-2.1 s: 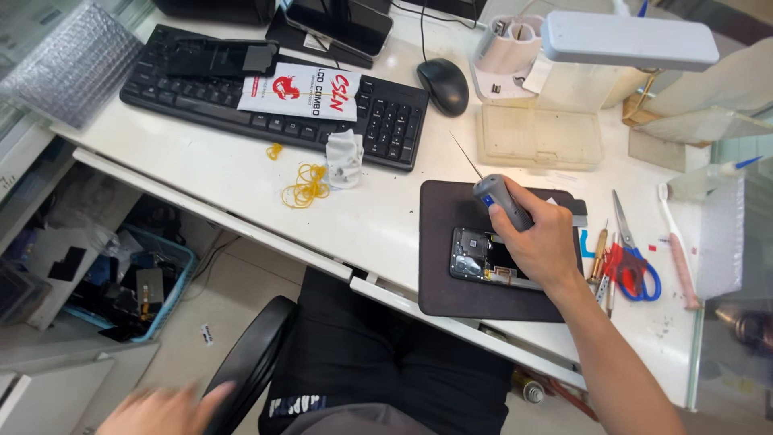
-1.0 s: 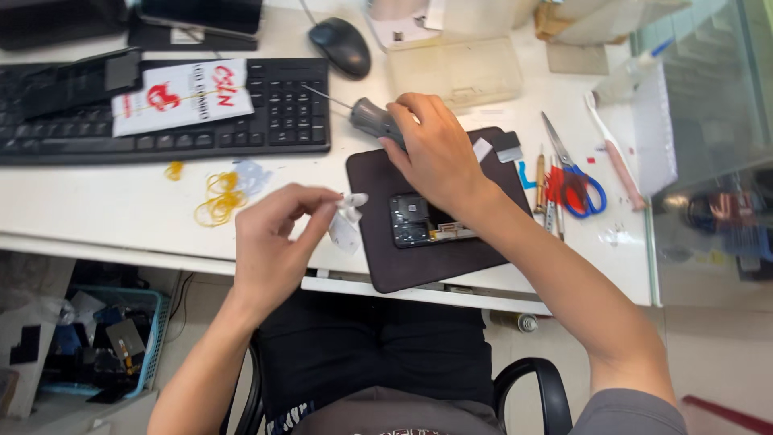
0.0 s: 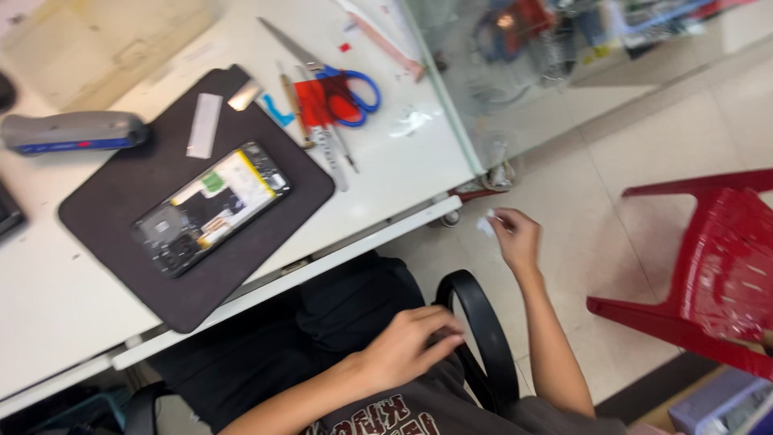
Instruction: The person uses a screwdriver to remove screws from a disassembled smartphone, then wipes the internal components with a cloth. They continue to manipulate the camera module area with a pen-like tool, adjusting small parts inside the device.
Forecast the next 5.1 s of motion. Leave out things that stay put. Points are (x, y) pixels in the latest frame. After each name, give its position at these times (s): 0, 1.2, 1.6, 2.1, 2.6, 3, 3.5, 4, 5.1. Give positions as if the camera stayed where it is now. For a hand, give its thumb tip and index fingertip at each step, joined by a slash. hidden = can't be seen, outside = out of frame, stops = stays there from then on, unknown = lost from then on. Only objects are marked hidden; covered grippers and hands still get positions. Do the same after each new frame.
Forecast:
small white cloth: (487, 224) hidden hidden (301, 256) (145, 231) (149, 222) (151, 219) (212, 164) (259, 137)
left hand: (456, 344)/(458, 334) (185, 283)/(139, 247) (192, 286)/(116, 212) (180, 281)/(75, 207) (178, 277)/(44, 210) (185, 280)/(82, 215) (191, 282)/(125, 219) (207, 280)/(178, 220) (219, 270)/(190, 217)
right hand: (488, 217)/(492, 211) (426, 195)/(432, 172) (462, 206)/(471, 201) (331, 250)/(315, 237) (171, 232)/(142, 223) (175, 225)/(147, 214) (175, 218)/(154, 209) (243, 165)/(212, 161) (288, 140)/(261, 134)

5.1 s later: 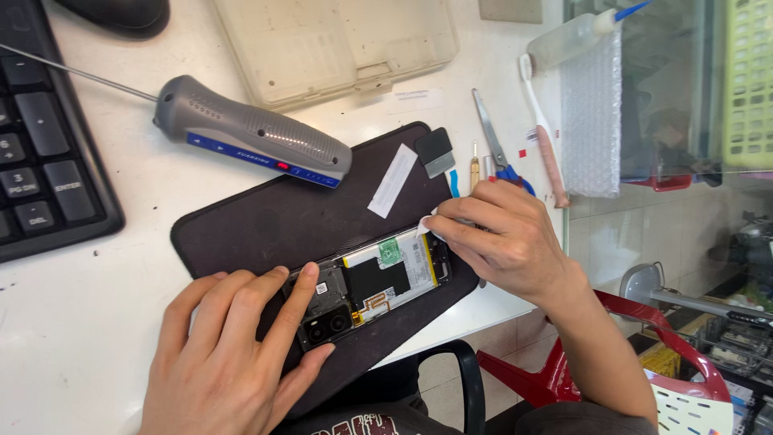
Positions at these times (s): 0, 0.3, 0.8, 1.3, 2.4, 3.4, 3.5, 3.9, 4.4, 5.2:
small white cloth: (426, 224) (441, 250) (443, 267) (436, 243) (392, 306) (321, 332) (309, 337) (327, 331) (319, 337) (561, 212)
left hand: (324, 355)/(304, 276) (332, 349)/(303, 281) (329, 352)/(302, 280) (327, 350)/(300, 276) (323, 365)/(296, 275) (306, 385)/(299, 275) (303, 394)/(303, 277) (307, 425)/(294, 284) (309, 423)/(291, 285) (322, 363)/(332, 282)
right hand: (444, 234)/(433, 223) (451, 256)/(442, 241) (454, 279)/(451, 260) (444, 260)/(443, 234) (394, 318)/(402, 297) (325, 368)/(319, 348) (317, 375)/(306, 354) (334, 369)/(314, 351) (335, 371)/(312, 362) (574, 255)/(581, 235)

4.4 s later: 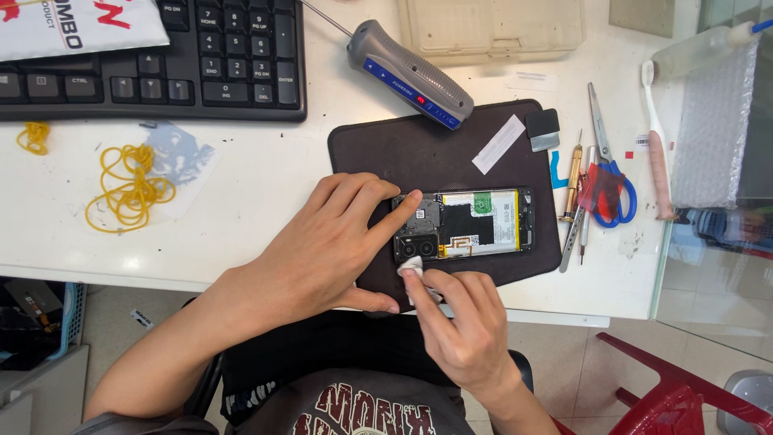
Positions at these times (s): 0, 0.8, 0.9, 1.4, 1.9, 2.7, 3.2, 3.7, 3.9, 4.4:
grey and blue rotary tool: (411, 75) (411, 75) (411, 75) (418, 74) (388, 48) outside outside outside stops
small white cloth: (411, 267) (662, 212) (659, 213) (671, 213) stops
gold precision screwdriver: (572, 180) (572, 180) (572, 180) (572, 180) (572, 180) (572, 180) (574, 161) (646, 200) (560, 168) (461, 153)
left hand: (391, 321)/(410, 197) (416, 269)/(443, 198) (419, 267)/(445, 195) (387, 82)/(419, 54) (352, 74)/(365, 26) outside outside (413, 281)/(410, 182) (413, 274)/(397, 182) (406, 273)/(390, 187)
right hand: (419, 294)/(407, 269) (681, 254)/(693, 231) (696, 242)/(710, 233) (614, 209)/(635, 191) (614, 204)/(627, 190) (605, 213)/(618, 198) (574, 204)/(569, 189) (641, 209)/(668, 205) (595, 160)/(607, 140) (438, 177)/(495, 89)

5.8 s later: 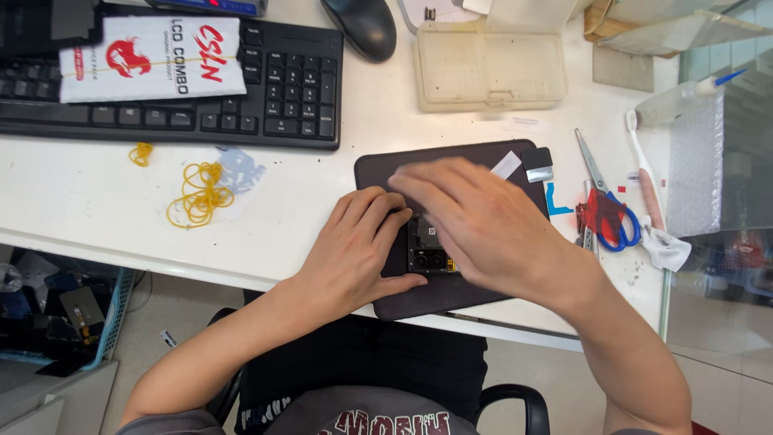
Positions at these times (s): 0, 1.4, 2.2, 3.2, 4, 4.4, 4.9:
gold precision screwdriver: hidden (456, 198) (479, 200) hidden hidden (425, 223) (467, 202)
left hand: (416, 282)/(402, 210) (418, 230)/(414, 212) (408, 227)/(405, 221) (405, 219)/(402, 217) (401, 220)/(391, 221) (405, 221)/(390, 228) (411, 234)/(407, 224)
right hand: (439, 225)/(403, 178) (446, 219)/(436, 162) (460, 221)/(457, 157) (421, 237)/(438, 220) (434, 240)/(390, 182) (431, 243)/(409, 185) (457, 220)/(453, 157)

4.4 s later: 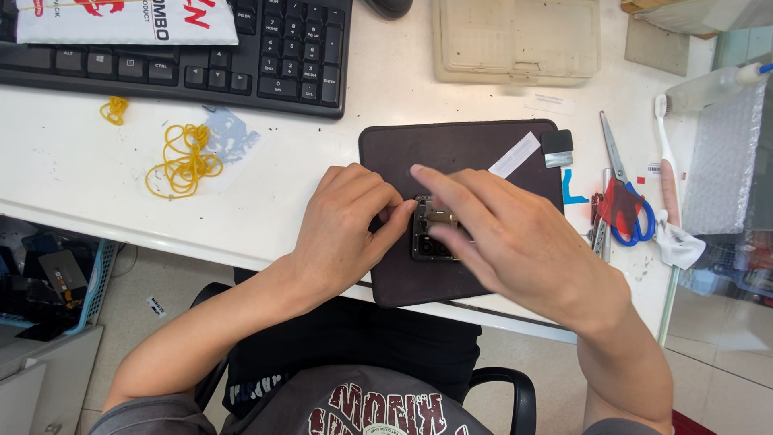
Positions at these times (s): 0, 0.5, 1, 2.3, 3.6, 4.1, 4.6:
gold precision screwdriver: (440, 216) (485, 196) (495, 206) hidden (511, 217) (498, 214) (500, 213)
left hand: (411, 209)/(395, 216) (417, 223)/(414, 213) (416, 223)/(413, 217) (413, 218)/(413, 210) (420, 227)/(417, 218) (419, 238)/(425, 226) (422, 245)/(429, 232)
right hand: (439, 235)/(420, 172) (470, 212)/(473, 143) (480, 218)/(488, 153) (476, 242)/(445, 204) (498, 230)/(521, 159) (484, 229)/(501, 155) (487, 226)/(503, 155)

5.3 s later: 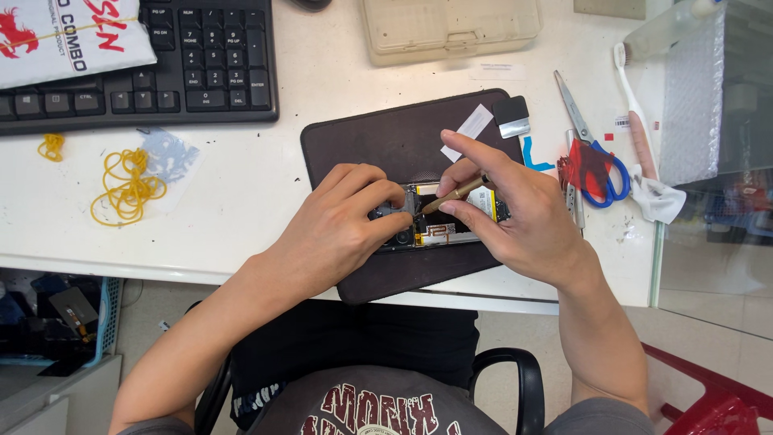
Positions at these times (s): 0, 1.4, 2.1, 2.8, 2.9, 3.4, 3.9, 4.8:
gold precision screwdriver: (454, 193) hidden (436, 203) (452, 195) (444, 206) (434, 197) (450, 179) (441, 179)
left hand: (389, 233)/(406, 218) (392, 229)/(409, 218) (391, 231)/(405, 220) (389, 232)/(408, 221) (389, 231)/(408, 220) (383, 234)/(403, 222) (389, 225)/(399, 212) (392, 215)/(386, 207)
right hand: (442, 211)/(445, 133) (419, 215)/(396, 159) (437, 218)/(408, 155) (433, 215)/(423, 141) (441, 219)/(415, 153) (429, 214)/(411, 135) (437, 197)/(429, 117) (430, 197)/(432, 114)

